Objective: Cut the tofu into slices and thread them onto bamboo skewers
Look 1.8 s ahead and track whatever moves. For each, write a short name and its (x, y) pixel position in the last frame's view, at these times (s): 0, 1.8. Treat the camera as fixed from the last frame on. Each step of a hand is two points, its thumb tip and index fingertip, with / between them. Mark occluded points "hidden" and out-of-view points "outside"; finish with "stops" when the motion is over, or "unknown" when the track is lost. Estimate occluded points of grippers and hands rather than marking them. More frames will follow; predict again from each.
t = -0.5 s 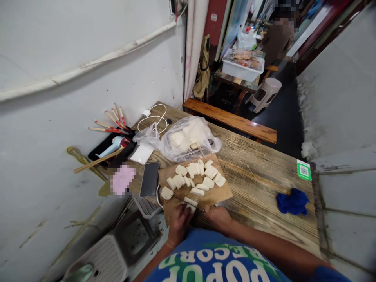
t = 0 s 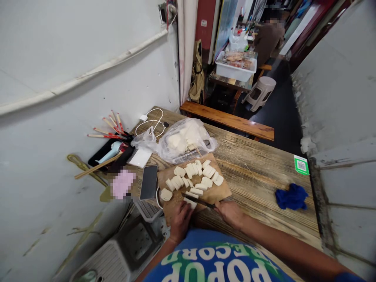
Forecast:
right hand: (216, 208)/(218, 207) (206, 211)/(208, 213)

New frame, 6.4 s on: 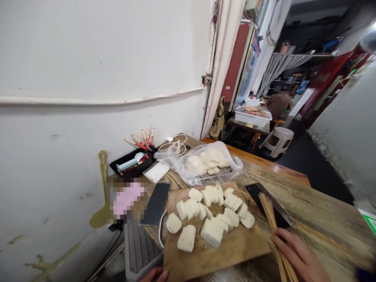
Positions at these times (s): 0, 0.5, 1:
wooden cutting board: hidden (240, 278) outside
bundle of bamboo skewers: (278, 239) outside outside

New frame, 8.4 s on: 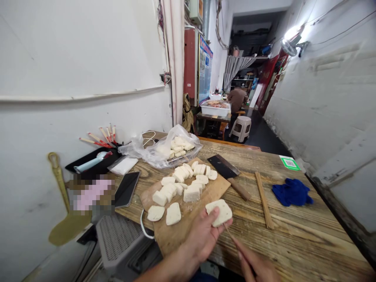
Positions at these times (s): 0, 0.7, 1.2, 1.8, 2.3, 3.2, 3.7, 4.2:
single bamboo skewer: (226, 228) (229, 224) (224, 235) (216, 231) (218, 230) (222, 228) (219, 223) (217, 219)
white tofu slice: (219, 212) (228, 219) (224, 232) (222, 240) (222, 235) (223, 228) (218, 221) (215, 217)
white tofu slice: hidden hidden (186, 191) (190, 193) (191, 192) (212, 205) (208, 202) (206, 199)
left hand: (218, 208)/(219, 204) (195, 199)/(195, 187) (189, 193)/(186, 188) (188, 190)/(191, 187) (189, 189)/(191, 186) (213, 202)/(215, 197) (208, 203)/(208, 194) (214, 207)/(210, 197)
right hand: (239, 258)/(230, 239) (238, 239)/(232, 234) (238, 256)/(230, 246) (237, 263)/(229, 253) unknown

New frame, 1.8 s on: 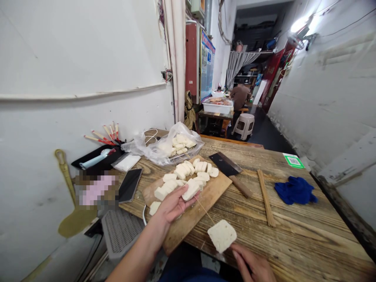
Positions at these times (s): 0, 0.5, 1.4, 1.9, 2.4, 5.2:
single bamboo skewer: (216, 227) (218, 226) (222, 224) (219, 220) (217, 216) (213, 219)
white tofu slice: (222, 236) (222, 232) (222, 224) (218, 217) (215, 213) (216, 225)
white tofu slice: (191, 190) (192, 189) (212, 202) (209, 199) (206, 196) (206, 206)
white tofu slice: (173, 209) (173, 209) (173, 209) (173, 209) (173, 209) (197, 195)
left hand: (189, 186)/(191, 184) (190, 186)/(192, 183) (213, 199)/(215, 194) (208, 200)/(209, 191) (214, 204)/(211, 193) (196, 191)/(195, 189)

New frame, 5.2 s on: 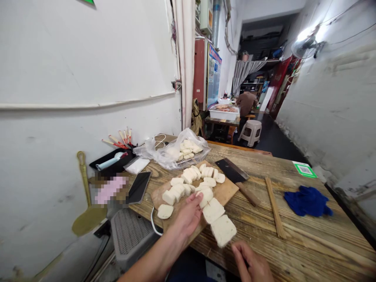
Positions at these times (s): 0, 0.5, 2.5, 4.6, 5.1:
left hand: (203, 194)/(203, 192) (204, 197)/(208, 195) (172, 213)/(165, 203) (291, 240)/(289, 234) (280, 226)/(280, 217)
right hand: (234, 251)/(231, 256) (231, 249)/(227, 250) (224, 158)/(226, 161) (296, 248)/(297, 253) unknown

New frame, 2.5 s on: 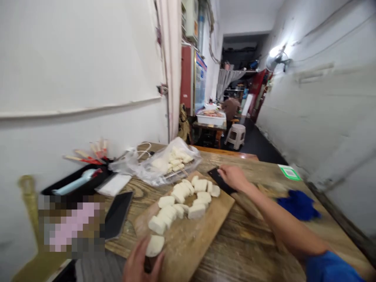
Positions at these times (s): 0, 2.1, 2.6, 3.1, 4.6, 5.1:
white tofu slice: hidden hidden hidden (204, 222) (193, 221) (196, 224)
left hand: (164, 252)/(153, 238) (298, 260)/(293, 251) (287, 247)/(285, 235) (198, 232)/(203, 219) (190, 214)/(187, 209) (194, 215)/(193, 212)
right hand: (220, 172)/(222, 174) (306, 272)/(306, 276) unknown

